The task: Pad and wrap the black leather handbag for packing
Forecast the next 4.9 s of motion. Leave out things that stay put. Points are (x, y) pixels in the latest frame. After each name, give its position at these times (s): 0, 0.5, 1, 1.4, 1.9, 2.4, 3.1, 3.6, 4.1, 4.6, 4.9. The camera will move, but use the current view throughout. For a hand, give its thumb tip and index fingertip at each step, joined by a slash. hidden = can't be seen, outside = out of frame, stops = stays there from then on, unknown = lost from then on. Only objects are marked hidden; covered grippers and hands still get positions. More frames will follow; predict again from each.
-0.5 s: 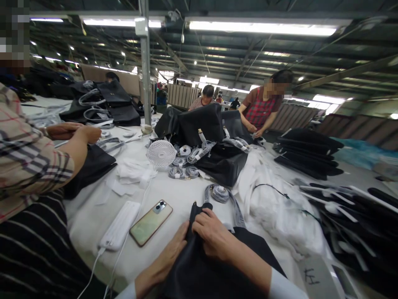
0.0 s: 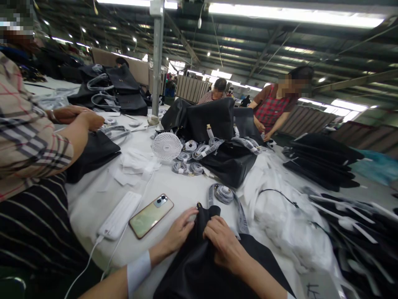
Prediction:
black leather handbag: (211, 264) (208, 260) (200, 260) (208, 261) (210, 260) (207, 261) (223, 276) (229, 295) (219, 269) (223, 278) (224, 280)
left hand: (195, 222)/(199, 213) (195, 237)/(192, 241) (186, 229)/(190, 221) (200, 246)/(204, 236) (200, 240)/(203, 230) (196, 239)/(205, 227) (202, 237)/(207, 229) (208, 221)/(205, 223) (196, 212)/(194, 202) (202, 237)/(198, 203) (195, 247)/(191, 231)
right hand: (216, 247)/(205, 240) (215, 243)/(204, 243) (217, 247)/(209, 246) (212, 254)/(203, 248) (216, 215)/(209, 216) (213, 219)/(209, 214) (239, 211)/(238, 205) (287, 292)/(271, 288) (263, 255)/(257, 242) outside/(299, 291) outside/(283, 286)

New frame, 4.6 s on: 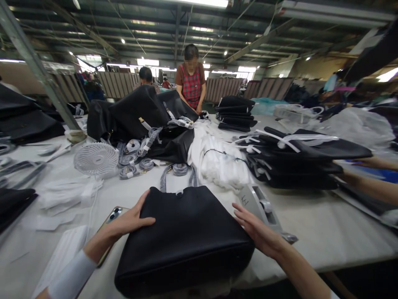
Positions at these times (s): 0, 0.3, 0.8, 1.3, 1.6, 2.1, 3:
black leather handbag: (183, 233) (186, 233) (185, 234) (184, 232) (183, 231) (184, 236) (182, 242)
left hand: (155, 216)/(149, 192) (156, 228)/(155, 218) (151, 229)/(151, 220) (128, 278)/(138, 237) (145, 253)/(146, 242) (144, 242)/(143, 244) (195, 249)/(190, 213)
right hand: (235, 210)/(230, 204) (231, 225)/(222, 208) (238, 227)/(226, 226) (234, 255)/(225, 228) (220, 228)/(221, 229) (219, 226)/(225, 239) (191, 225)/(187, 214)

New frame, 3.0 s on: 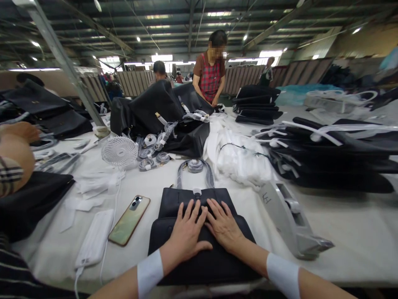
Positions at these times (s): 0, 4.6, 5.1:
black leather handbag: (199, 234) (209, 205) (213, 201)
right hand: (208, 219)/(203, 207) (211, 212)/(228, 206) (212, 214)/(227, 208)

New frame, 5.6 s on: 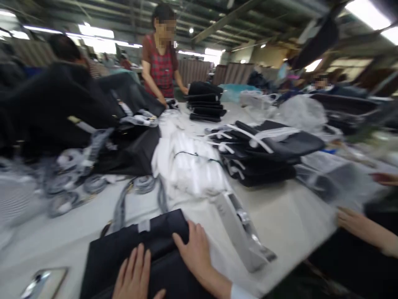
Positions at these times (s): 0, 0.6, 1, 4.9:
black leather handbag: (149, 264) (147, 258) (150, 259) (130, 271)
left hand: (156, 283)/(150, 251) (140, 275)/(129, 245) (100, 295)/(77, 283) (51, 280)/(60, 272)
right hand: (178, 232)/(188, 221) (178, 227)/(187, 221) (183, 233)/(187, 233) unknown

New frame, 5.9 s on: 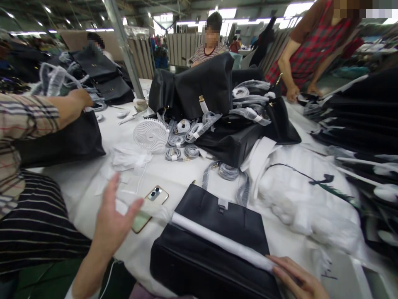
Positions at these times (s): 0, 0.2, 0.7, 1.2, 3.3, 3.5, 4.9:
black leather handbag: (213, 245) (215, 250) (220, 257) (213, 256) (213, 233) (209, 226) (213, 251)
long white foam wrapping strip: (215, 238) (213, 250) (153, 225) (152, 222) (149, 211) stops
left hand: (142, 204)/(123, 182) (199, 293)/(208, 250) (222, 273)/(209, 250) (221, 256)/(207, 245) unknown
right hand: (273, 270)/(266, 263) (273, 277)/(264, 270) (267, 281)/(265, 282) (286, 282)/(276, 288) (223, 221)/(221, 209) (225, 220)/(224, 208) unknown

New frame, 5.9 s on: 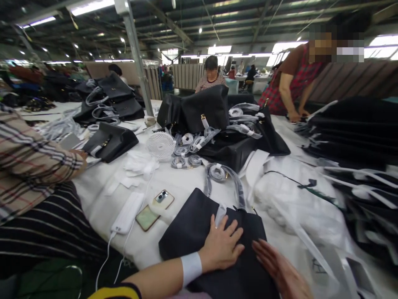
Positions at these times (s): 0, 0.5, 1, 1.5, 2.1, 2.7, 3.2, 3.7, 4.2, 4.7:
black leather handbag: (215, 245) (217, 248) (220, 254) (222, 247) (222, 233) (224, 234) (228, 248) stops
long white foam wrapping strip: (157, 210) (157, 210) (154, 231) (165, 221) hidden hidden hidden hidden hidden hidden
short white foam padding strip: hidden hidden hidden hidden (259, 173) (276, 162) (318, 266) (323, 284) (277, 253) (279, 269)
left hand: (246, 247)/(246, 228) (191, 216)/(189, 202) (188, 219)/(179, 224) (218, 236)/(223, 223) (222, 239)/(233, 236) (222, 242)/(232, 239) (239, 257)/(260, 250) (249, 259)/(254, 268) (251, 260)/(258, 263) (272, 276)/(270, 268)
right hand: (281, 254)/(260, 244) (214, 254)/(215, 231) (219, 252)/(220, 231) (222, 256)/(222, 234) (267, 201)/(265, 194) (261, 175)/(261, 179) (309, 295)/(296, 286) outside (273, 287)/outside outside

